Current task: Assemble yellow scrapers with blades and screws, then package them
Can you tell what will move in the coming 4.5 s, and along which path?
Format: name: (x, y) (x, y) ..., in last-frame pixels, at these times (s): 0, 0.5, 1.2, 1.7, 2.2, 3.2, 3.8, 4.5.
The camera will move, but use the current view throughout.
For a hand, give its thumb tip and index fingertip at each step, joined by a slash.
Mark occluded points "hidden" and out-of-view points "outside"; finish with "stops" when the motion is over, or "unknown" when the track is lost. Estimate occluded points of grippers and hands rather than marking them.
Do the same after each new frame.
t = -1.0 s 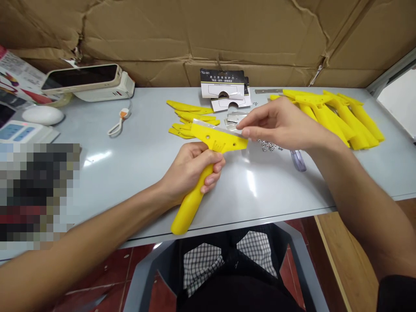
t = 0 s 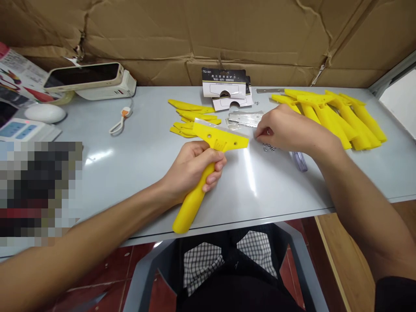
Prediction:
screwdriver with clear purple handle: (298, 157) (298, 157) (298, 157) (298, 157) (298, 157) (298, 157) (297, 147) (276, 111)
small silver screw: hidden (254, 132) (235, 145) (236, 143) (235, 143) (233, 142) (231, 139) (228, 137)
left hand: (230, 158)/(216, 169) (228, 157)/(216, 169) (228, 157)/(218, 169) (228, 158)/(218, 169) (228, 158)/(218, 169) (226, 156)/(215, 168) (227, 155)/(214, 160) (225, 152)/(213, 159)
right hand: (253, 141)/(259, 143) (255, 138)/(259, 141) (239, 145)/(241, 147) (239, 143)/(240, 145) (238, 143)/(242, 145) (243, 123)/(251, 124) (293, 151)/(294, 145) (274, 122)/(259, 122)

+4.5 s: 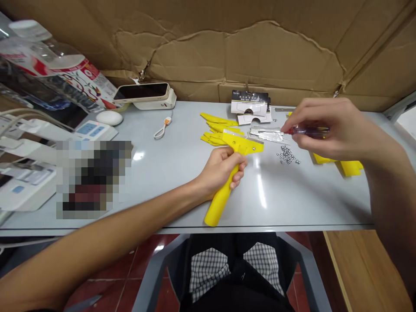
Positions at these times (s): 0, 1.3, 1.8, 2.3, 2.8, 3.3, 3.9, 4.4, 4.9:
screwdriver with clear purple handle: (299, 131) (289, 152) (294, 144) (292, 144) stops
right hand: (295, 139)/(282, 138) (291, 153)/(278, 158) (294, 149)/(292, 152) (297, 148)/(293, 146) (297, 148)/(294, 144) (296, 147)/(293, 146) (292, 149)/(292, 146) (293, 147)/(294, 145) (293, 150)/(292, 146)

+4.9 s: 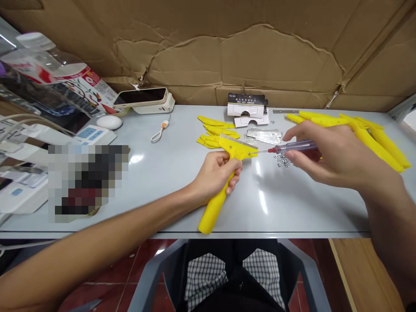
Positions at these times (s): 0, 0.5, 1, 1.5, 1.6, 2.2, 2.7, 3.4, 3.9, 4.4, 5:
screwdriver with clear purple handle: (284, 148) (284, 150) (284, 148) (285, 150) (284, 150) (283, 149) (283, 148) (282, 150) (284, 152) (291, 150) (306, 155)
left hand: (245, 167)/(237, 173) (244, 167)/(237, 173) (244, 167)/(236, 174) (245, 167)/(237, 173) (245, 167)/(236, 173) (244, 166)/(237, 173) (244, 167)/(236, 173) (243, 167)/(236, 174) (245, 166)/(238, 174) (230, 145)/(238, 154) (245, 151)/(239, 146)
right hand: (288, 153)/(288, 148) (285, 150)/(285, 151) (288, 150)/(286, 149) (288, 155)/(286, 148) (291, 158)/(286, 148) (288, 157)/(284, 146) (286, 151)/(287, 150) (284, 153)/(284, 151) (282, 154)/(281, 154) (288, 154)/(279, 154) (302, 153)/(303, 152)

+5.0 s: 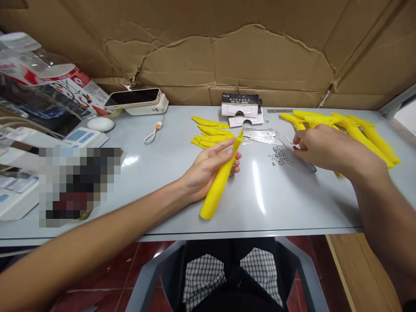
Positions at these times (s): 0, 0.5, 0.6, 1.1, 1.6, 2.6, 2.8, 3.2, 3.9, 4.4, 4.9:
small silver screw: hidden (223, 136) (223, 137) (229, 138) (230, 138) (235, 143) (235, 142) (234, 142) (233, 138) (235, 140) hidden
left hand: (239, 150)/(233, 146) (234, 148)/(233, 145) (235, 150)/(235, 147) (242, 153)/(240, 151) (242, 154)/(241, 151) (251, 161)/(248, 163) (249, 160)/(246, 164) (247, 159)/(244, 164) (243, 155)/(243, 160) (244, 153)/(246, 158) (245, 172)/(251, 155)
right hand: (297, 151)/(297, 150) (290, 147)/(294, 146) (286, 143)/(285, 144) (273, 153)/(271, 160) (273, 153)/(276, 161) (255, 156)/(253, 160) (257, 154)/(253, 159) (259, 153)/(254, 157) (258, 157)/(259, 146) (261, 159)/(262, 148) (261, 165)/(261, 147)

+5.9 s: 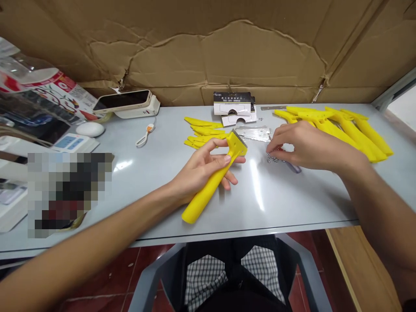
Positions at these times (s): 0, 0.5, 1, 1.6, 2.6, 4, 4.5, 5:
yellow scraper with blade: (219, 172) (220, 171) (222, 172) (226, 184) (226, 186) (222, 177) stops
screwdriver with clear purple handle: (292, 165) hidden hidden hidden hidden (284, 135) (274, 143) (272, 146)
small silver screw: hidden (247, 153) (249, 154) (258, 167) hidden (251, 158) stops
small silver screw: hidden hidden (261, 158) (248, 156) hidden (234, 147) stops
left hand: (237, 155)/(228, 147) (235, 153)/(226, 147) (234, 155)/(228, 148) (242, 165)/(235, 159) (244, 167)/(236, 163) (234, 157)/(228, 152) stops

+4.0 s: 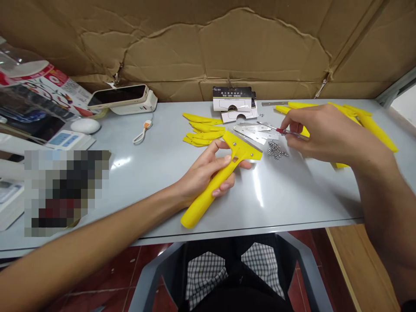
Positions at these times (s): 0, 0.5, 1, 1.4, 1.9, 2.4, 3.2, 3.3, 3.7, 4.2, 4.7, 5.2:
screwdriver with clear purple handle: (286, 132) (276, 140) (274, 143) (274, 143) (271, 148) (272, 140) stops
right hand: (291, 136)/(283, 135) (278, 143)/(268, 145) (277, 146)/(269, 150) (274, 144)/(264, 147) (275, 154)/(269, 153) (278, 145)/(272, 137) (277, 140)/(284, 137) (278, 145)/(279, 136) (277, 139)/(282, 137) (276, 139)/(279, 137) (275, 141)/(281, 138) (278, 140)/(274, 135)

